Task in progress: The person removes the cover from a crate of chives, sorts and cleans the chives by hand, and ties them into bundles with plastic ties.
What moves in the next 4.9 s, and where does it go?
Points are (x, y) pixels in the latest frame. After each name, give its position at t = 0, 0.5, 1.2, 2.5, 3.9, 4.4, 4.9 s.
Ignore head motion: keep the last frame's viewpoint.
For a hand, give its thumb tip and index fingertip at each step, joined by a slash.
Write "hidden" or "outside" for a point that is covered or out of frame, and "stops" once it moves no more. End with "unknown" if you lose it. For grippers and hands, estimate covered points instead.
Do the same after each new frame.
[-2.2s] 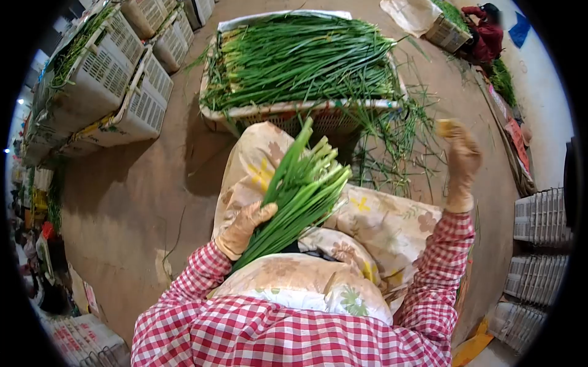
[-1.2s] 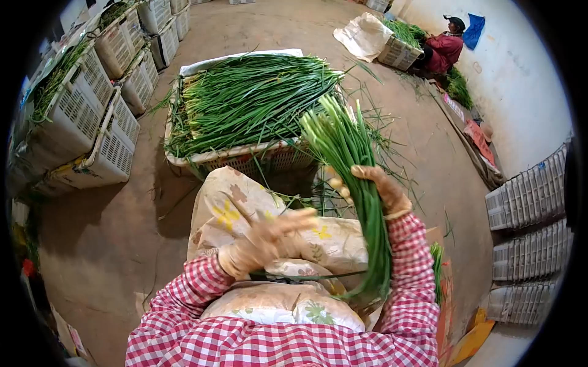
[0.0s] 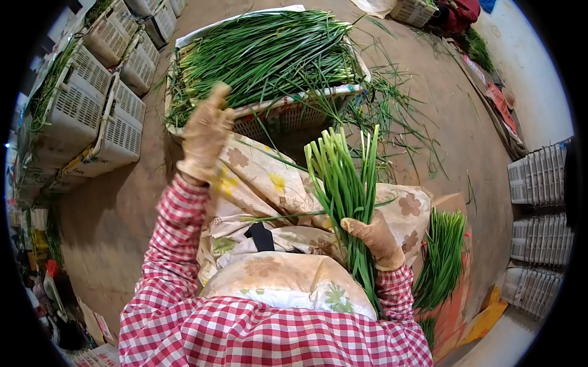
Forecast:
bunch of green chives: (351, 202) (346, 201) (343, 199) (344, 195) (275, 190) (219, 165) (151, 177)
left hand: (232, 111)/(226, 88) (309, 152)/(318, 160) (278, 149)/(288, 157) (273, 164)/(280, 175) (252, 154)/(264, 110) (139, 120)/(160, 107) (78, 139)/(90, 135)
right hand: (344, 221)/(339, 207) (351, 219)/(340, 206) (340, 217)/(335, 208) (344, 216)/(338, 203) (289, 156)/(297, 168) (274, 199)/(281, 164) (349, 140)/(347, 137)

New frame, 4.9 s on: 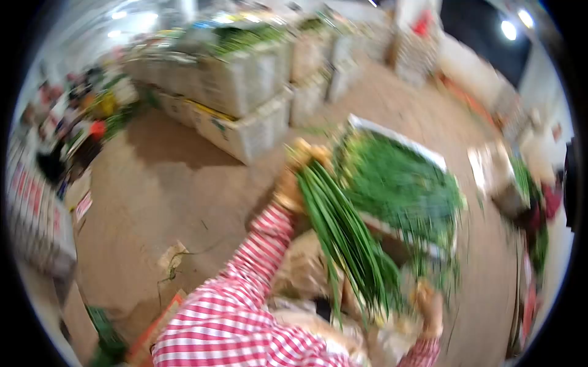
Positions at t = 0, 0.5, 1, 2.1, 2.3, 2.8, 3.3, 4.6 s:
bunch of green chives: (342, 229) (402, 239) (420, 273) (381, 276) (391, 297) (436, 292) outside outside
left hand: (311, 147)/(318, 155) (443, 207)/(448, 182) (417, 353)/(424, 351) (395, 341)/(399, 338) (439, 279)/(440, 266) (451, 279)/(446, 274) (497, 313)/(502, 308) outside
right hand: (421, 287)/(419, 284) (443, 269)/(450, 256) (399, 312)/(409, 299) (428, 257)/(432, 245) (413, 254)/(422, 240) (420, 288)/(454, 272) outside/(495, 366) outside

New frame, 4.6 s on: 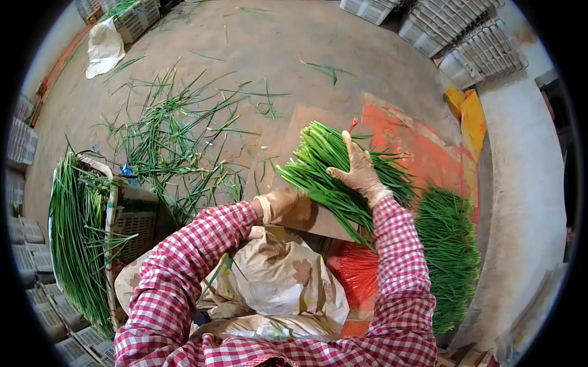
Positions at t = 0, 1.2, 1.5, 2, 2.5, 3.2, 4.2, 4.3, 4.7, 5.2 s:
bunch of green chives: (345, 174) (367, 176) (362, 175) (342, 172) (347, 171) (340, 171) (342, 179) (341, 176) (343, 183) (343, 182)
red plastic tie: (353, 126) (353, 126) (353, 126) (339, 136) (352, 125) (352, 128) (330, 164) (330, 161) (334, 147) (335, 148)
left hand: (302, 209)/(306, 204) (353, 147)/(346, 132) (336, 194)/(339, 140) (337, 186)/(336, 142) (339, 189)/(336, 139) (320, 216)/(322, 211) (329, 171)/(332, 175) (328, 166)/(331, 170) (327, 152)/(330, 157) (332, 154)/(333, 160)
right hand: (326, 174)/(348, 134) (321, 181)/(359, 148) (335, 179)/(356, 148) (337, 121)/(345, 126) (350, 125)/(345, 128) (349, 122)/(343, 124) (323, 146)/(327, 149) (324, 148)/(327, 152) (333, 150)/(329, 149) (333, 151)/(326, 151)

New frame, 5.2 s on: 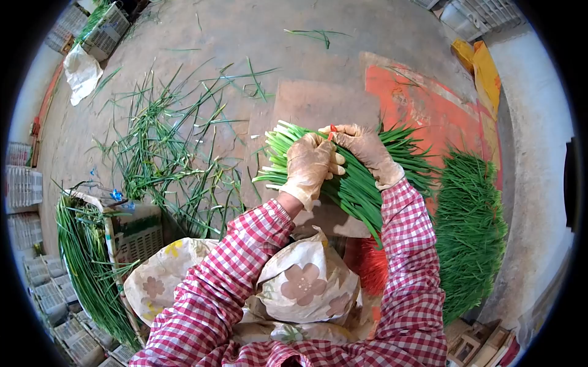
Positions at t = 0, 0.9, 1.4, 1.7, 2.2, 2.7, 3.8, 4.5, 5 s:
bunch of green chives: (349, 172) (348, 171) (347, 172) (351, 168) (354, 172) (344, 182) (349, 149) (447, 133) (420, 130)
red plastic tie: (331, 134) (331, 134) (330, 140) (337, 142) (343, 170) (328, 191) (304, 158) (288, 149) (304, 167)
left hand: (329, 140)/(332, 147) (332, 138)/(332, 142) (326, 148)/(308, 118) (332, 150)/(317, 122) (307, 186)/(319, 131) (308, 217)/(296, 153) (308, 119)/(305, 129) (302, 100)/(340, 104) (309, 137)/(325, 121)
right hand: (332, 134)/(324, 133) (333, 141)/(327, 132) (332, 151)/(327, 141) (335, 145)/(334, 140) (365, 155)/(355, 157) (341, 176)/(341, 172) (311, 195)/(302, 198) (354, 192)/(352, 172) (357, 182)/(352, 167)

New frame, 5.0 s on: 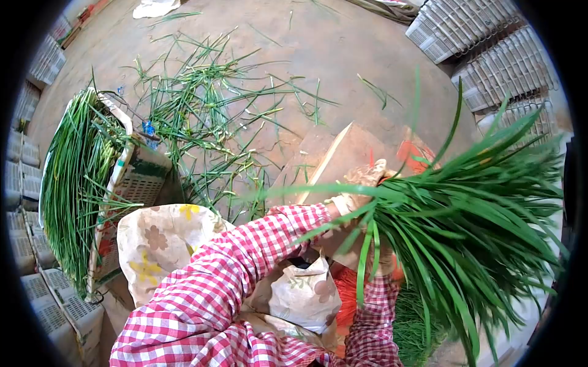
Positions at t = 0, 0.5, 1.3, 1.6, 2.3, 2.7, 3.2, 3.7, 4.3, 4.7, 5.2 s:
bunch of green chives: (441, 211) (419, 220) (387, 211) (381, 219) (386, 227) (393, 298) (407, 330) outside outside stops
red plastic tie: (379, 201) (372, 212) (356, 218) (353, 233) (349, 218) (401, 276) (425, 322) (339, 364) hidden hidden hidden
left hand: (380, 184)/(389, 177) (382, 190)/(383, 178) (375, 172)/(369, 152) (337, 240)/(355, 194) (339, 233)/(348, 209) (379, 268)/(431, 257) (440, 304)/(479, 310) (235, 149)/(264, 120) (247, 213)/(279, 169) (192, 218)/(210, 175) (207, 211)/(224, 173)
right hand: (379, 227)/(377, 215) (358, 223)/(354, 212) (362, 187)/(354, 192) (357, 204)/(347, 202) (355, 269)/(361, 253) (380, 314)/(447, 254) (396, 351)/(411, 330) outside (319, 365)/(321, 361) (352, 307)/(353, 306) (356, 312)/(355, 310)

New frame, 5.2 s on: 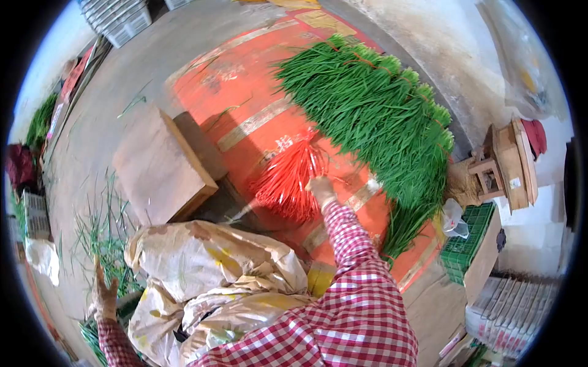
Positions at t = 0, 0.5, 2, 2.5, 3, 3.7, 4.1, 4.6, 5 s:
red plastic tie: hidden (310, 170) (75, 261) (95, 243) (91, 280) (91, 280) (91, 280) (91, 280) hidden
left hand: (114, 279)/(97, 259) (119, 320)/(100, 306) (148, 356)/(135, 356) outside outside outside (135, 355)/(125, 350) (95, 346)/(95, 347) (90, 342)/(89, 345)
right hand: (309, 185)/(310, 185) (296, 189)/(300, 186) (128, 183)/(127, 181) (135, 167)/(126, 167) (182, 154)/(187, 143) (164, 170)/(175, 152) (116, 170)/(114, 147) (81, 309)/(74, 299) (117, 332)/(113, 325)

